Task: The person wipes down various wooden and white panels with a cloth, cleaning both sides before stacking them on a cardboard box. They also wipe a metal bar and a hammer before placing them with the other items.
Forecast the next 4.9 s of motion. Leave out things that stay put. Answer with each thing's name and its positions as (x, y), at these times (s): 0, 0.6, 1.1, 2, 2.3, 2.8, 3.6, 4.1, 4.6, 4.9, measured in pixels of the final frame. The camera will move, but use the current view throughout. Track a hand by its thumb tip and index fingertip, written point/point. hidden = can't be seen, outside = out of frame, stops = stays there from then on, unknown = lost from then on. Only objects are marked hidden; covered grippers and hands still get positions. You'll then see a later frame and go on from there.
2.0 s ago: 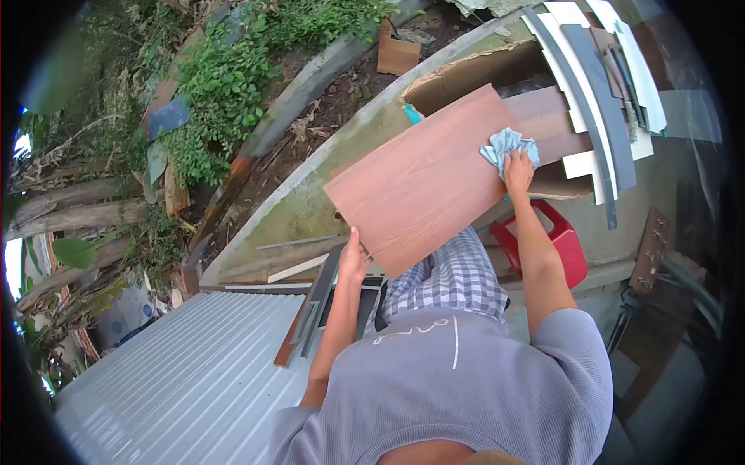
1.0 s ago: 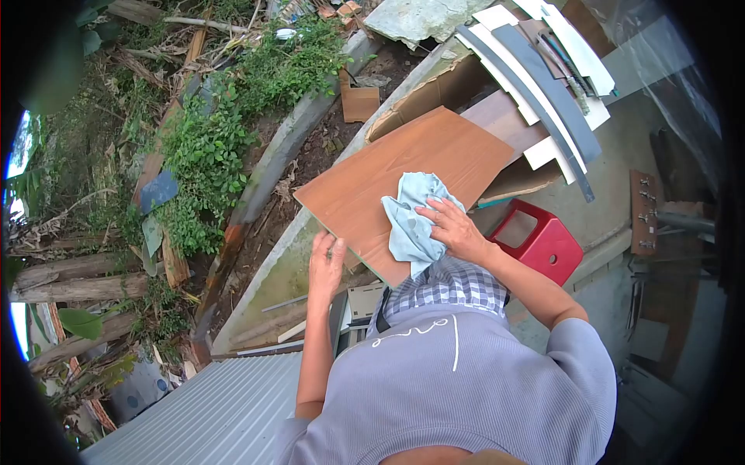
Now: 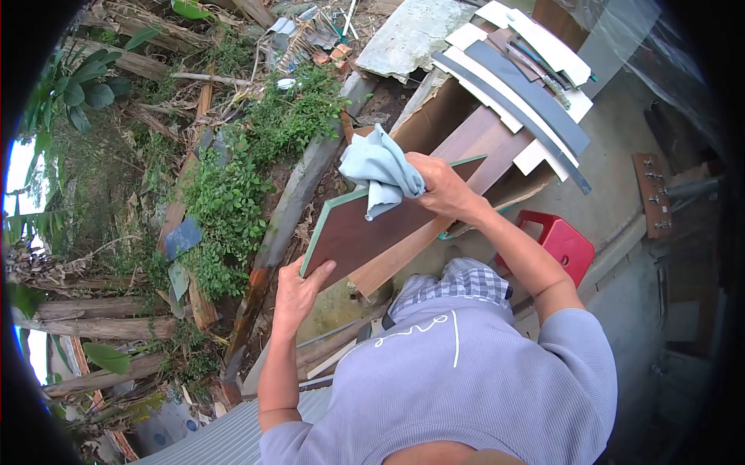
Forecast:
light blue cloth: (380, 170) (431, 142) (420, 229) (408, 174) (409, 260) (399, 242) (402, 245) (402, 250) (402, 255) (401, 256)
short reddish-brown wooden panel: (372, 227) (349, 229) (363, 214) (379, 199) (372, 221) (314, 370) (396, 329) (403, 336) stops
left hand: (336, 264)/(332, 254) (318, 252)/(313, 246) (302, 234)/(304, 235) (292, 291)/(303, 293) (292, 333)/(302, 327) (275, 416)/(286, 414) (364, 361)/(370, 363) (380, 372)/(384, 376) (388, 372)/(395, 382) (380, 372)/(387, 384)
right hand: (403, 193)/(393, 171) (428, 158)/(434, 144) (408, 213)/(393, 223) (422, 162)/(405, 170) (408, 228)/(399, 243) (403, 214)/(397, 226) (396, 219)/(396, 227) unknown

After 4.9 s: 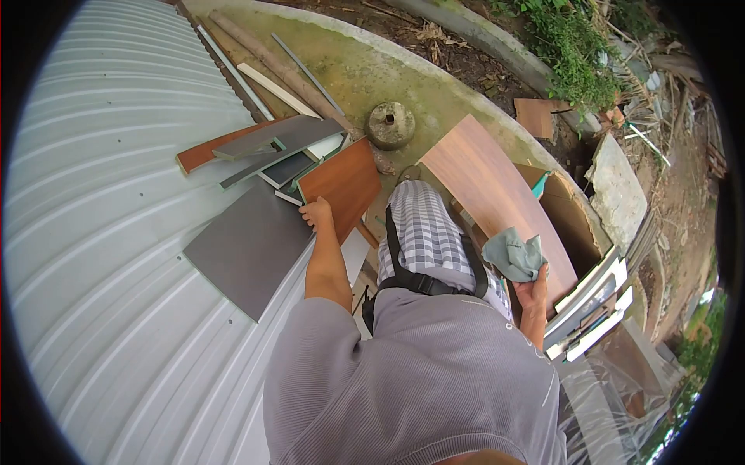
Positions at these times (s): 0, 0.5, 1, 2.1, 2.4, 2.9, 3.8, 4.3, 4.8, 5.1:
light blue cloth: (513, 253) (506, 267) (485, 288) (549, 359) (533, 354) (527, 349) (580, 329) (584, 310) (595, 272) (587, 278)
long narrow gray strip: (585, 291) (585, 291) (585, 291) (585, 291) (594, 329) (590, 320) (597, 308) (594, 293) (564, 257) (588, 242)
left hand: (319, 198)/(303, 210) (318, 185)/(299, 195) (356, 130)/(335, 131) (447, 166)/(437, 162) (482, 230)/(471, 221) (496, 258)/(487, 248) (585, 349)/(568, 348) (577, 344)/(570, 329) (553, 319)/(559, 292) (566, 298)/(586, 269)
right hand: (548, 263)/(532, 253) (533, 282)/(519, 270) (500, 303)/(491, 291) (546, 371)/(545, 369) (527, 361)/(531, 366) (518, 352)/(527, 359) (581, 345)/(570, 328) (594, 318)/(584, 303) (601, 281)/(596, 267) (594, 286)/(589, 267)

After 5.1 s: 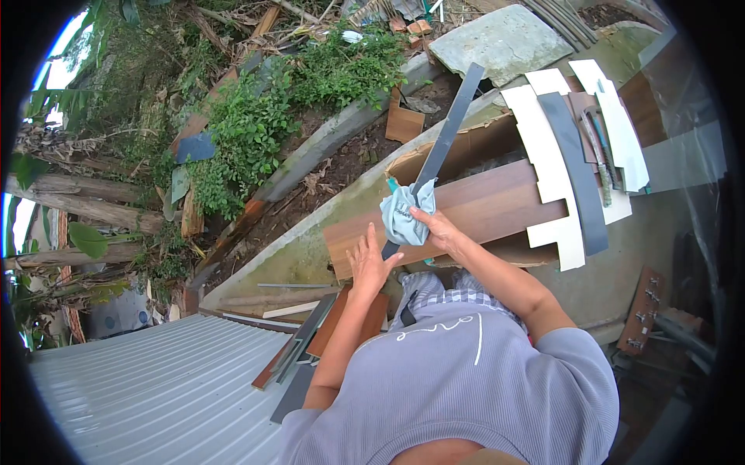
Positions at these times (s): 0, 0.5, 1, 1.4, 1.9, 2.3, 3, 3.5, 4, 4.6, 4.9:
light blue cloth: (407, 213) (408, 200) (505, 130) (394, 213) (242, 251) (216, 299) (291, 249) (295, 254) (296, 261) (303, 262) (309, 261)
long narrow gray strip: (433, 165) (414, 196) (413, 245) (395, 239) (264, 193) (206, 326) (264, 354) (275, 356) (279, 350) (290, 349) (290, 354)
left hand: (398, 257)/(371, 229) (383, 275)/(372, 267) (366, 313)/(358, 301) (364, 298)/(352, 288) (189, 307)/(163, 286) (174, 337)/(175, 330) (252, 367)/(254, 366) (263, 370)/(265, 369) (267, 361)/(268, 361) (284, 367)/(291, 367) (278, 373)/(289, 375)
right hand: (415, 207)/(407, 201) (422, 182)/(418, 179) (521, 121)/(515, 119) (410, 192)/(404, 187) (239, 260)/(240, 246) (221, 309)/(227, 303) (275, 238)/(285, 225) (280, 242)/(289, 230) (279, 246)/(289, 235) (290, 249)/(296, 240) (297, 249)/(303, 241)

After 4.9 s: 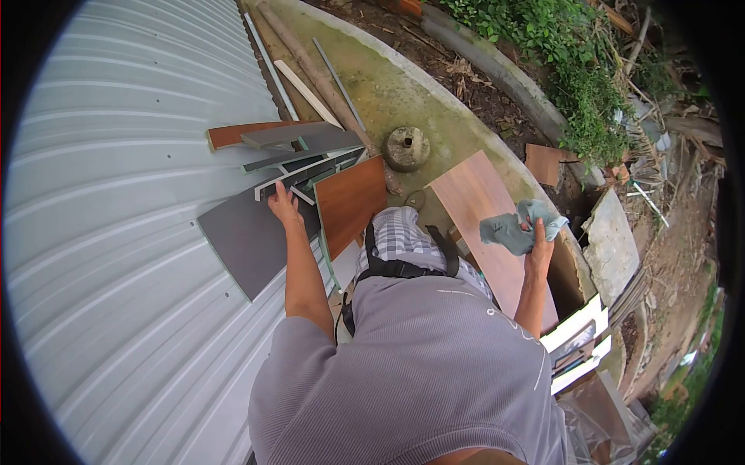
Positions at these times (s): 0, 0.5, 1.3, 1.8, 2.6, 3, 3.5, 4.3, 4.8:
light blue cloth: (520, 227) (525, 242) (543, 381) (510, 371) (528, 373) (537, 363) (541, 340) (540, 330) (556, 351)
long narrow gray strip: (309, 171) (324, 174) stops
white notched panel: (573, 322) (573, 322) (573, 322) (551, 335) (558, 347) (570, 339) (567, 324) (565, 309) (549, 311)
left hand: (279, 182)/(278, 188) (287, 178)/(291, 190) (518, 221)/(508, 215) (492, 278)/(482, 269) (524, 346)/(517, 337) (536, 372)/(526, 361) (538, 343)/(528, 335) (541, 319)/(540, 321) (541, 323)/(539, 320)
right hand: (541, 220)/(540, 214) (538, 238)/(534, 233) (546, 394)/(544, 388) (505, 379)/(502, 382) (523, 386)/(522, 376) (530, 379)/(526, 367) (537, 357)/(528, 346) (538, 346)/(529, 335) (552, 359)/(556, 354)

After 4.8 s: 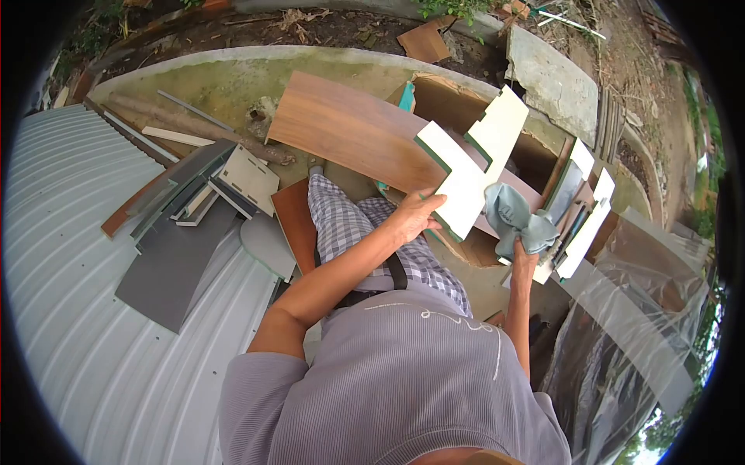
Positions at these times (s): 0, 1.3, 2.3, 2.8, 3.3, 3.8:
light blue cloth: (517, 221) (464, 133) (459, 200) (433, 157) (422, 119) (434, 168)
white notched panel: (471, 174) (425, 154) (350, 119) (364, 129) (364, 126) (332, 116)
left hand: (446, 196)/(449, 195) (348, 178)/(348, 148) (280, 49)/(267, 37) (272, 73)/(265, 53) (266, 79)/(256, 60) (273, 81)/(262, 63)
right hand: (515, 235)/(520, 225) (477, 147)/(451, 132) (480, 204)/(473, 189) (431, 161)/(441, 158) (411, 148)/(427, 139) (441, 162)/(444, 161)

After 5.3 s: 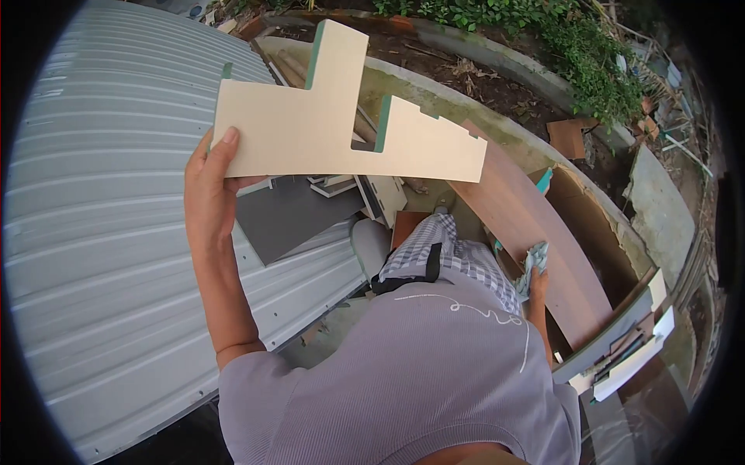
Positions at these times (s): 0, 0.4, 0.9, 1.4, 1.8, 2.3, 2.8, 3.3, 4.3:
light blue cloth: (533, 265) (534, 263) (533, 284) (523, 243) (516, 231) (509, 215) (503, 209) (509, 205) (507, 223)
white notched panel: (343, 145) (277, 126) (290, 110) (300, 110) (297, 123) (291, 131) (292, 124) (290, 114) (286, 117)
left hand: (238, 127)/(255, 119) (224, 139)/(229, 137) (276, 119)/(274, 126) (286, 123)/(283, 127) (282, 138)/(280, 142) (281, 147)/(282, 154) (276, 139)/(279, 145) (282, 130)/(283, 136) (368, 170)/(371, 176)
right hand: (534, 265)/(542, 265) (534, 262)/(542, 261) (530, 292)/(539, 296) (523, 242)/(530, 247) (517, 229)/(524, 234) (510, 212)/(519, 218) (504, 205)/(512, 211) (509, 203)/(519, 206) (507, 223)/(515, 227)

